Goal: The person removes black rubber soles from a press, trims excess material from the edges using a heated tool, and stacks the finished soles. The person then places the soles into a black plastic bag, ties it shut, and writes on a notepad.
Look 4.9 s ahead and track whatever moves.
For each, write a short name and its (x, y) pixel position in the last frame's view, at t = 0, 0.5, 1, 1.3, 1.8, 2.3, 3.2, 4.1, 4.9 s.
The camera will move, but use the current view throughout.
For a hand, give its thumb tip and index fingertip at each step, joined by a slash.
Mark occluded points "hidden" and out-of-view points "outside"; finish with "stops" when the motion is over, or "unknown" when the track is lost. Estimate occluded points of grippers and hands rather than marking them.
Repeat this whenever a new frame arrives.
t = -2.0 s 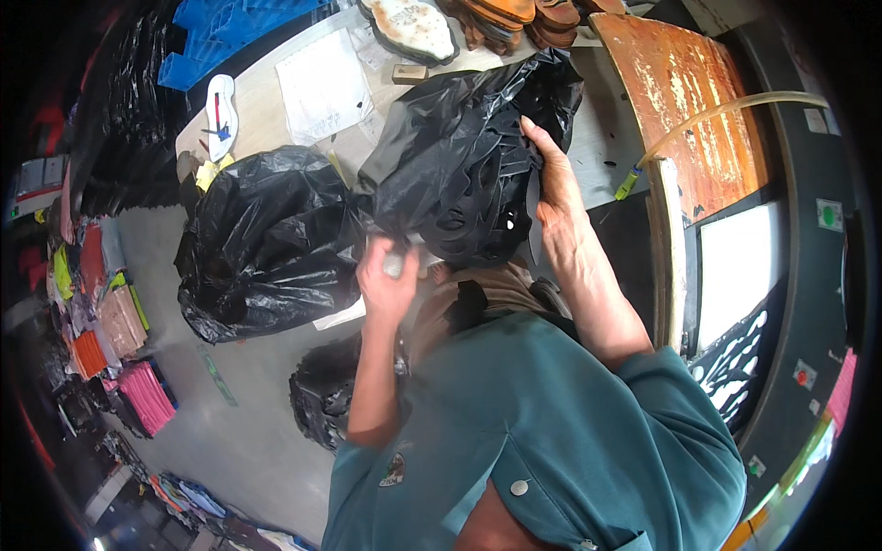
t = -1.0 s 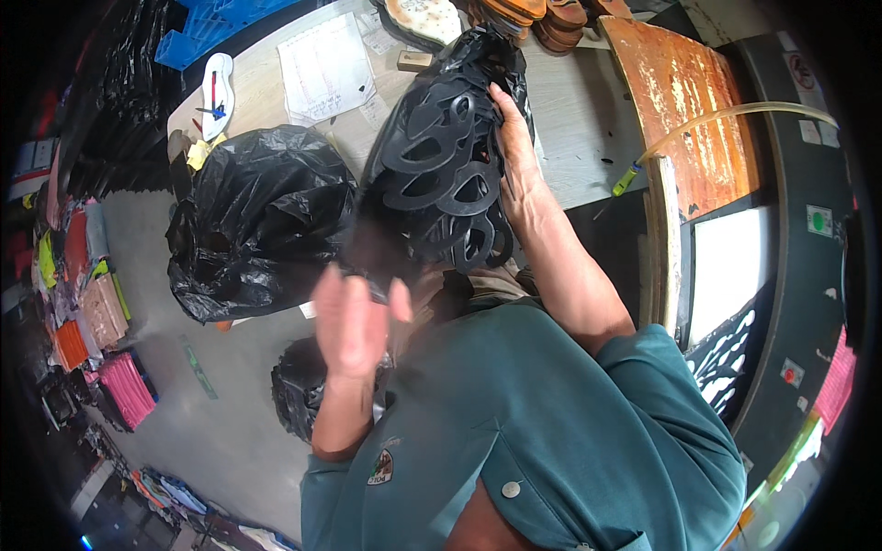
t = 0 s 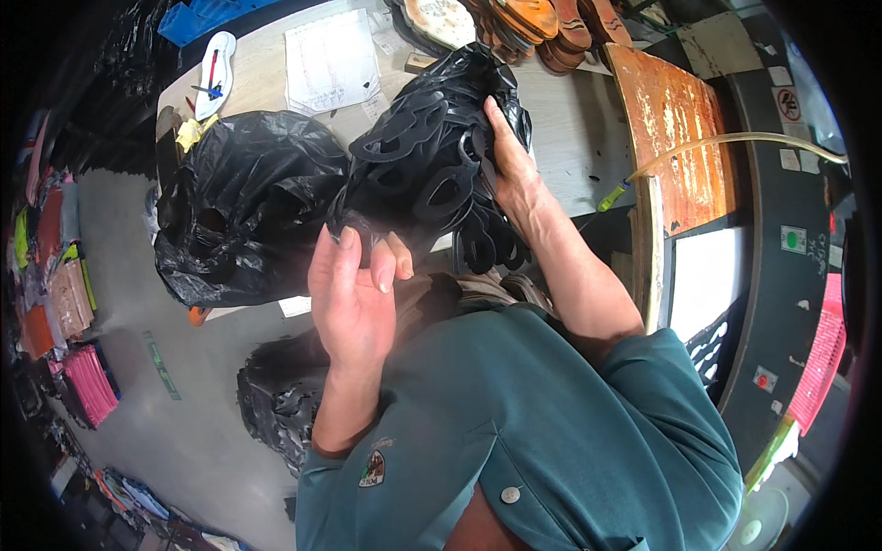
smaller black plastic bag: (434, 145) (432, 141) (438, 145) (437, 148) (431, 143) (447, 149) (446, 143) (487, 112) (449, 153)
bunch of black rubber sole cutouts: (441, 172) (435, 170) (438, 174) (470, 192) (421, 180) (434, 165) (437, 148) hidden hidden
left hand: (339, 231)/(365, 237) (347, 228)/(374, 235) (382, 231)/(410, 229) (364, 263)/(379, 270) (340, 250)/(381, 220) (409, 258)/(443, 260) (244, 252)/(271, 239) (345, 175)/(381, 125) (231, 275)/(177, 277)
right hand: (489, 102)/(461, 110) (479, 207)/(512, 154) (456, 216)/(467, 183) (483, 169)/(477, 164) (427, 181)/(443, 161) (438, 245)/(441, 232) (615, 51)/(604, 49) (675, 71)/(627, 24) (436, 197)/(388, 63)

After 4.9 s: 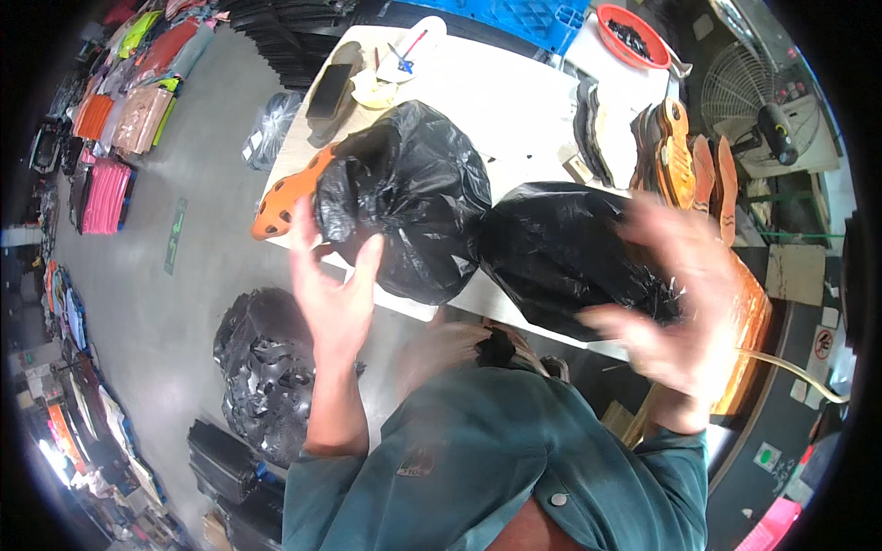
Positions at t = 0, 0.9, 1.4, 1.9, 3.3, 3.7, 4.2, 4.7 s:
larger black plastic bag: (402, 204) (367, 216) (365, 225) (395, 199) (407, 205) (415, 203) (418, 194) (417, 217)
left hand: (368, 239)/(317, 202) (348, 202)/(355, 191) (398, 198)/(391, 188) (413, 180)/(415, 179) (394, 203)/(391, 186) (423, 197)/(409, 181) (424, 245)/(434, 239) (393, 188)/(394, 162)
right hand: (591, 307)/(626, 212) (457, 195)/(470, 123) (439, 196)/(428, 164) (489, 163)/(484, 138) (405, 182)/(421, 198) (409, 159)/(410, 177) (445, 107)/(452, 122) (415, 132)/(414, 132)

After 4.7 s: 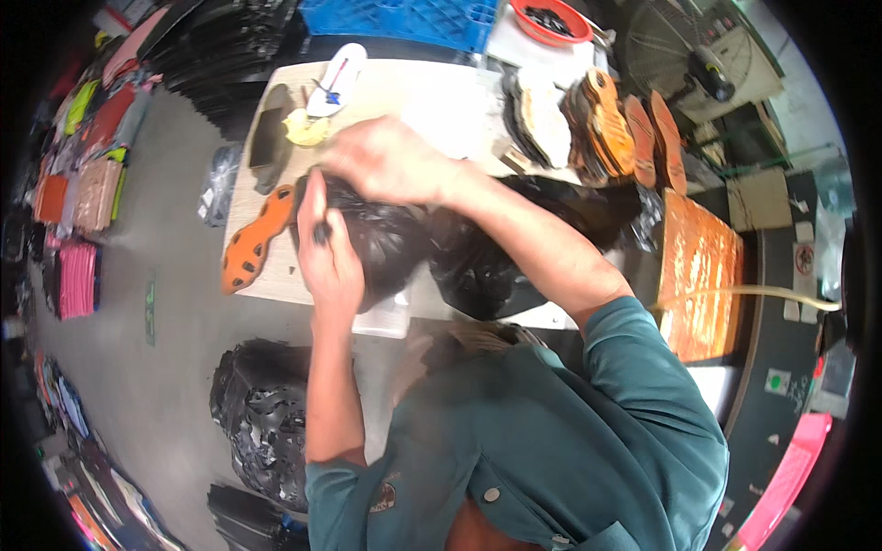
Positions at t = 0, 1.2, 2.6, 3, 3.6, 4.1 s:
smaller black plastic bag: (517, 255) (504, 241) (499, 247) (502, 243) (497, 238) (509, 242)
larger black plastic bag: (365, 241) (367, 216) (367, 220) (364, 218) (373, 228) (363, 221)
left hand: (335, 220)/(331, 195) (457, 224)/(458, 193) (409, 212)/(408, 206) (405, 209)/(406, 204) (350, 193)/(351, 179) (419, 206)/(421, 191)
right hand: (345, 163)/(344, 163) (565, 217)/(581, 222) (561, 206)/(609, 177) (622, 195)/(615, 191) (634, 215)/(626, 180) (462, 244)/(493, 160)

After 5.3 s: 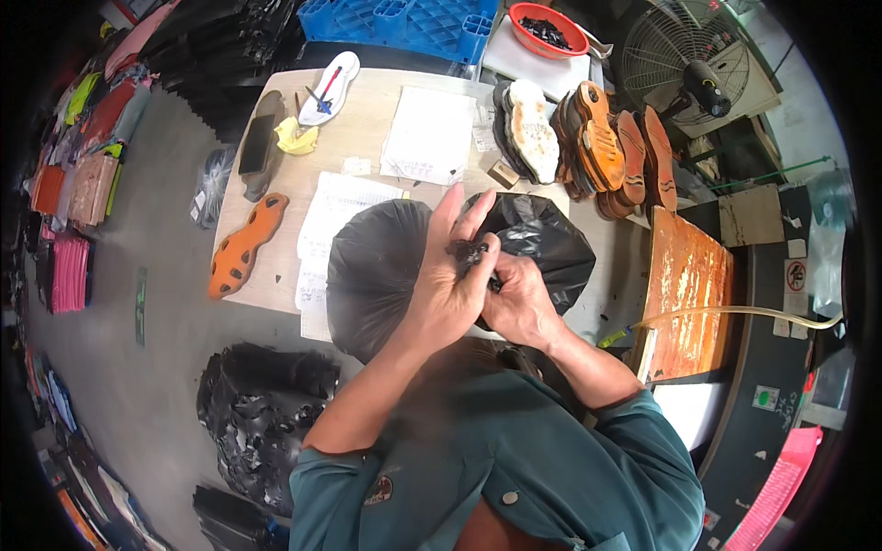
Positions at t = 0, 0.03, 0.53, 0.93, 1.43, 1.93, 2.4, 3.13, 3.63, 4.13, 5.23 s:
smaller black plastic bag: (535, 255) (533, 254) (508, 251) (512, 249) (520, 256) (503, 258) (521, 260) (526, 249) (525, 266) (518, 267) (516, 283)
left hand: (492, 245)/(468, 187) (493, 253)/(472, 194) (410, 232)/(436, 238) (459, 299)/(469, 251) (508, 294)/(472, 234) (483, 274)/(483, 280) (483, 276)/(483, 275) (471, 307)/(481, 296) (458, 279)/(465, 274) (479, 290)/(479, 278) (488, 251)/(484, 245)
right hand: (466, 284)/(452, 252) (466, 282)/(454, 254) (511, 301)/(497, 274) (469, 329)/(468, 304) (441, 338)/(436, 325) (506, 299)/(473, 256) (498, 280)/(513, 275) (490, 280)/(480, 259) (470, 249)/(467, 263) (476, 232)/(468, 247) (523, 203)/(532, 220)

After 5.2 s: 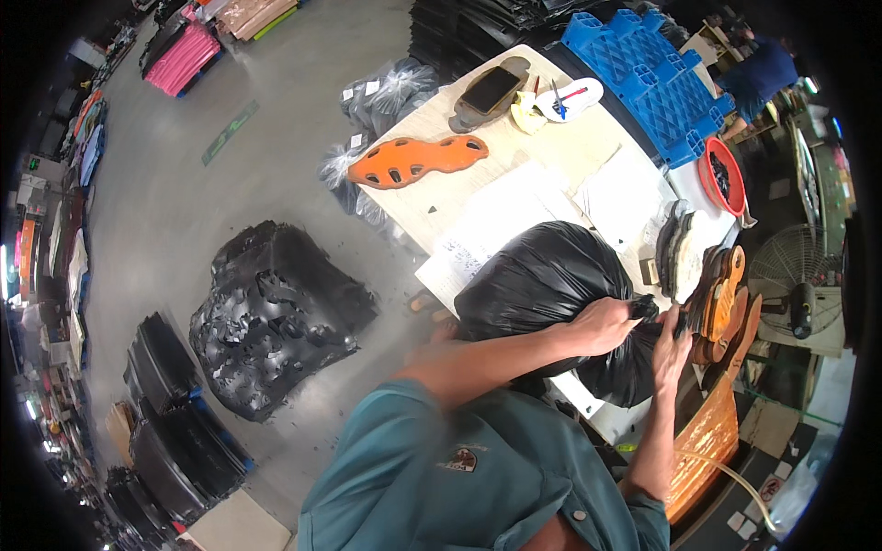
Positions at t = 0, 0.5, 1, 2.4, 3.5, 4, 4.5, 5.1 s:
smaller black plastic bag: (627, 361) (615, 367) (617, 366) (615, 366) (618, 364) (616, 364) (616, 361) (611, 389)
larger black plastic bag: (540, 292) (542, 290) (542, 290) (540, 288) (539, 290) (540, 291) (542, 293) (560, 308)
left hand: (634, 325)/(631, 318) (625, 336)/(624, 321) (617, 340)/(616, 332) (620, 323)/(633, 312) (621, 315)/(630, 302) (615, 324)/(625, 316) (580, 334)/(591, 323) (523, 325)/(500, 295)
right hand: (669, 307)/(660, 322) (639, 348)/(643, 326) (637, 338)/(639, 312) (628, 340)/(625, 324) (631, 329)/(628, 327) (627, 327)/(619, 316) (622, 334)/(620, 314) (635, 363)/(638, 330)

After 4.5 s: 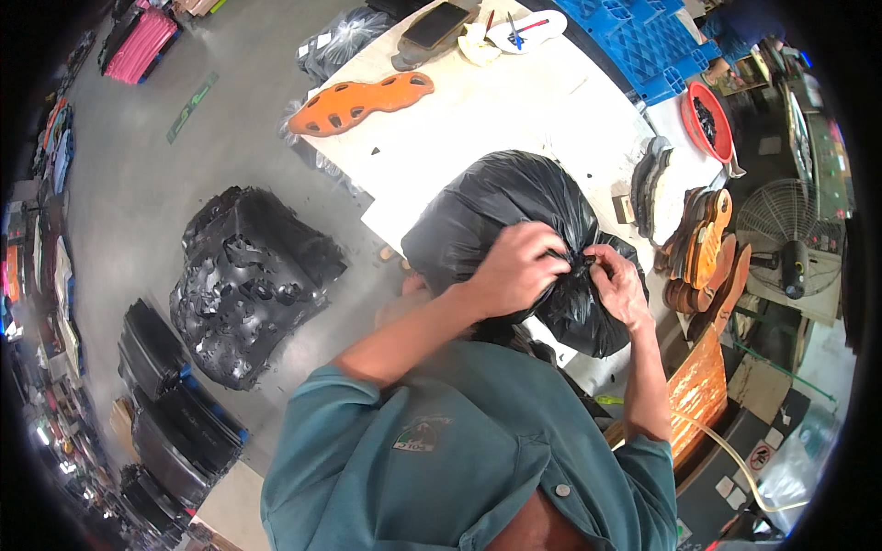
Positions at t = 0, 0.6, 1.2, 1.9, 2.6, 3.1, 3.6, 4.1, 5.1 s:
smaller black plastic bag: (590, 306) (586, 336) (592, 383) (612, 392) (612, 392) hidden hidden hidden hidden
larger black plastic bag: (499, 231) (520, 247) (576, 276) (567, 279) stops
white paper with handwritten notes: (441, 154) (441, 154) (441, 154) (441, 154) (465, 171) (470, 111) (472, 124) (473, 138) (469, 130)
left hand: (540, 275)/(552, 262) (477, 267)/(449, 234) (536, 265)/(530, 235) (392, 207)/(391, 182) (481, 129)/(498, 112) (477, 41)/(489, 31) unknown
right hand: (592, 276)/(589, 253) (606, 309)/(608, 272) (624, 334)/(631, 305) (513, 301)/(518, 275) (456, 242)/(479, 218) (451, 254)/(469, 229) (438, 283)/(443, 290) (445, 284)/(455, 289) (447, 272)/(453, 268)

